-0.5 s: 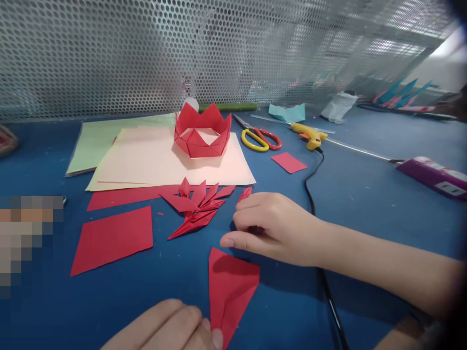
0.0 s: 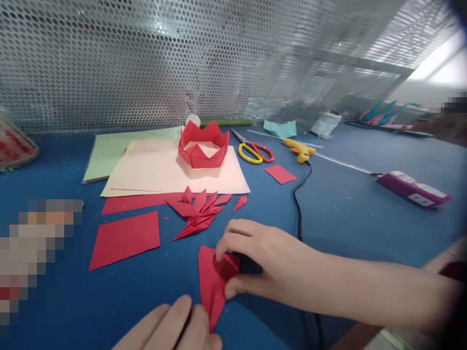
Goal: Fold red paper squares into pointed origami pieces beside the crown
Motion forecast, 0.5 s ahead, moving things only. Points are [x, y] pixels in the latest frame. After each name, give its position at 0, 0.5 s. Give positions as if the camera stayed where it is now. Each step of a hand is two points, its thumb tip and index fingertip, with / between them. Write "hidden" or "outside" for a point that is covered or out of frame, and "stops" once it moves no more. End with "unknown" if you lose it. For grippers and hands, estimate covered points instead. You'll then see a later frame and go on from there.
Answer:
red paper folded into a kite shape: [216, 282] [201, 259]
right hand: [223, 299]/[223, 268] [209, 274]/[212, 271]

